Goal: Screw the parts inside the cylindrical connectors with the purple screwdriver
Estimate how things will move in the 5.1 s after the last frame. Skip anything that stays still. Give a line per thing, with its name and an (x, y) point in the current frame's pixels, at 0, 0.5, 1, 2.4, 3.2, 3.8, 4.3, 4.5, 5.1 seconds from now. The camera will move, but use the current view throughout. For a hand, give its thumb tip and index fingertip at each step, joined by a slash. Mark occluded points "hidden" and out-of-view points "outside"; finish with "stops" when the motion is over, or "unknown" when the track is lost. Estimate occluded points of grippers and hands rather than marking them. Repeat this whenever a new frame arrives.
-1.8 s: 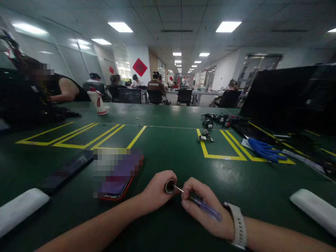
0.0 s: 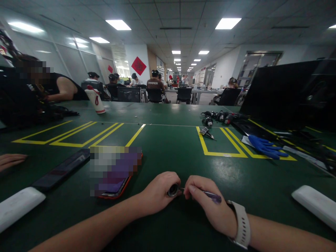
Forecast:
purple screwdriver: (201, 193) (199, 188) (201, 187) (204, 192) (206, 201) (202, 197) (203, 192) (203, 193) (203, 188)
right hand: (189, 186)/(187, 200) (190, 182)/(186, 195) (188, 182)/(184, 194) (192, 186)/(191, 199) (193, 192)/(189, 202) (191, 191)/(186, 201) (190, 187)/(189, 199) (192, 185)/(190, 199) (191, 182)/(189, 193)

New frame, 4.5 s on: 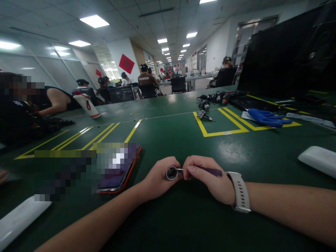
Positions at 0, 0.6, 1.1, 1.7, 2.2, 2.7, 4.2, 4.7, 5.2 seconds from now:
purple screwdriver: (201, 171) (201, 167) (201, 169) (197, 165) (200, 168) (202, 173) (197, 174) stops
black and silver cylindrical connector: (171, 173) (173, 173) (172, 173) (170, 171) (170, 171) (171, 171) (170, 162) stops
left hand: (182, 175)/(178, 178) (180, 175)/(177, 177) (181, 174)/(178, 178) (180, 172)/(175, 174) (180, 171)/(177, 173) (181, 172)/(177, 170) (175, 169)/(177, 157) (172, 161)/(176, 157) (171, 166)/(177, 156)
right hand: (188, 166)/(187, 179) (188, 164)/(187, 174) (187, 167)/(188, 179) (188, 161)/(186, 170) (186, 164)/(184, 174) (188, 167)/(190, 182) (185, 168)/(184, 179) stops

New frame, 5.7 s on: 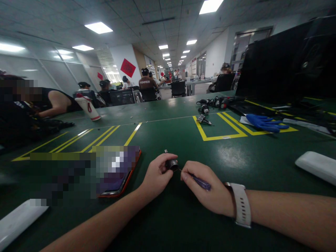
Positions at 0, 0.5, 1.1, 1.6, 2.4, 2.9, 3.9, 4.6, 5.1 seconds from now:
purple screwdriver: (194, 178) (195, 173) (195, 173) (192, 176) (193, 164) (192, 165) (190, 165) (189, 166) (191, 162)
black and silver cylindrical connector: (172, 165) (171, 162) (172, 162) (171, 162) (170, 160) stops
left hand: (173, 172)/(178, 158) (173, 168)/(176, 155) (173, 168)/(176, 154) (173, 167)/(176, 152) (172, 162)/(170, 151) stops
right hand: (183, 175)/(185, 185) (183, 170)/(183, 180) (183, 169)/(183, 179) (180, 174)/(179, 180) (182, 163)/(179, 168) (181, 162)/(178, 169) (180, 166)/(174, 166) (180, 168)/(173, 169) (180, 164)/(176, 165)

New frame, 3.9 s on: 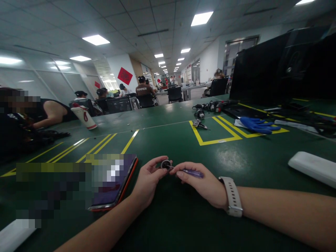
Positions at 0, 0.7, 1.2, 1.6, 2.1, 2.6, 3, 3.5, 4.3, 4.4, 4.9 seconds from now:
right hand: (176, 174)/(170, 174) (176, 176)/(170, 177) (177, 171)/(172, 172) (179, 169)/(172, 169) (178, 172)/(170, 172) (177, 174)/(169, 175) (178, 175)/(169, 174) (178, 178)/(170, 178) (179, 175)/(173, 179) stops

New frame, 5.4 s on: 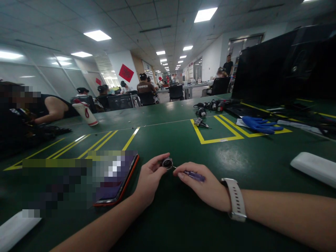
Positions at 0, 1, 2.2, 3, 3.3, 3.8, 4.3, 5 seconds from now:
purple screwdriver: (188, 173) (188, 177) (188, 163) (189, 165) (189, 168) (189, 171) (187, 171) (193, 149)
black and silver cylindrical connector: (167, 163) (167, 162) (166, 162) (167, 165) (168, 165) (167, 165) (173, 173) (189, 149)
left hand: (170, 166)/(169, 155) (169, 168)/(168, 155) (169, 165)/(167, 153) (166, 165)/(169, 156) (168, 166)/(169, 157) (168, 166)/(169, 157) (175, 174)/(176, 164) (180, 182)/(177, 160)
right hand: (179, 175)/(173, 178) (179, 178)/(172, 178) (181, 165)/(177, 164) (180, 168)/(175, 168) (178, 171)/(174, 173) (178, 174)/(173, 176) (181, 182)/(175, 173) (192, 154)/(188, 152)

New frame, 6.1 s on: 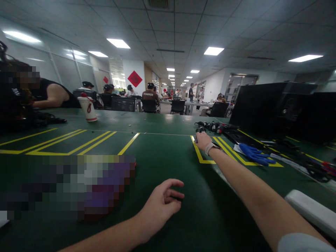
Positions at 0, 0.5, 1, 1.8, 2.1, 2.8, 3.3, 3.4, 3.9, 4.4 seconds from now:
purple screwdriver: (207, 148) (192, 146) (182, 191) (193, 171) (198, 190) (195, 181) (199, 184) (197, 181) (198, 188) (200, 185)
black and silver cylindrical connector: (217, 150) (215, 149) (210, 148) stops
black and silver cylindrical connector: (199, 144) (193, 146) (160, 196) (162, 185) (163, 190) (168, 190) (169, 194) (170, 194) (170, 196) (171, 197)
left hand: (180, 207)/(184, 186) (180, 207)/(183, 186) (182, 198)/(181, 173) (176, 188)/(174, 185) (174, 191)/(171, 193) (182, 196)/(174, 194) (180, 197)/(176, 197) stops

